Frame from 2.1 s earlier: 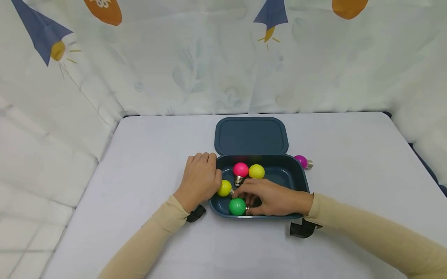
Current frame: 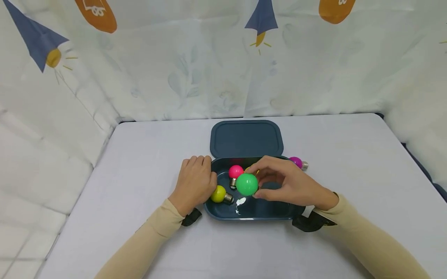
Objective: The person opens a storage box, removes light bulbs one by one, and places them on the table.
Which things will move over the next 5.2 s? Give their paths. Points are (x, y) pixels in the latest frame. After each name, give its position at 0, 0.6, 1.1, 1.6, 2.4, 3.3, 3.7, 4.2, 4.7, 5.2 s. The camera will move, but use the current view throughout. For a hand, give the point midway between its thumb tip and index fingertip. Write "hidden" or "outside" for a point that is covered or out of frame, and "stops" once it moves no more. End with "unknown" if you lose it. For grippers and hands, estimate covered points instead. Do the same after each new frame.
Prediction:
green light bulb: (247, 184) (254, 178) (263, 168) (285, 158) (313, 143) (313, 142) (309, 142) (307, 145) stops
right hand: (246, 189) (252, 182) (262, 172) (284, 160) (311, 145) (311, 143) (307, 143) (305, 145) (306, 146) (305, 149)

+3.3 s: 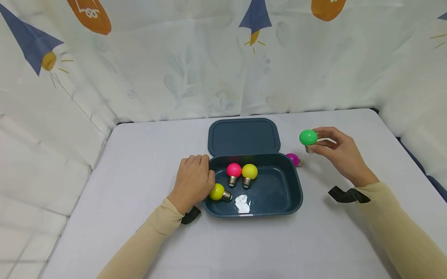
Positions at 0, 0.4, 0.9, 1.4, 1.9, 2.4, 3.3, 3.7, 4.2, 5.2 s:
green light bulb: (308, 139) (304, 139) (302, 142) (303, 142) (302, 145) (301, 146) (293, 152) stops
right hand: (307, 139) (303, 139) (301, 142) (302, 143) (302, 146) (301, 147) (307, 141) (308, 139) (300, 141) (260, 168)

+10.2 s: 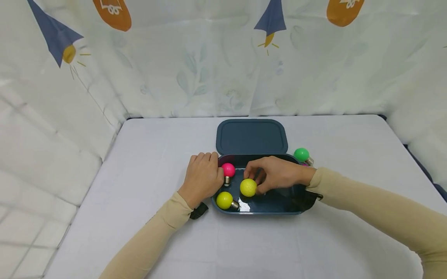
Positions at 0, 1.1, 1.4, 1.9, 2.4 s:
yellow light bulb: (249, 188) (271, 168) (281, 162) (299, 154) (318, 145)
right hand: (245, 188) (269, 170) (279, 164) (298, 154) (317, 145)

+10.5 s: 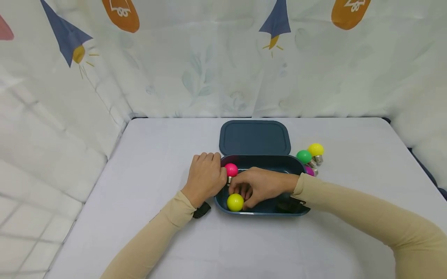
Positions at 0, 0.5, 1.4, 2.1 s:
yellow light bulb: (235, 202) (243, 198) (264, 185) (283, 174)
right hand: (231, 204) (238, 200) (260, 187) (281, 177)

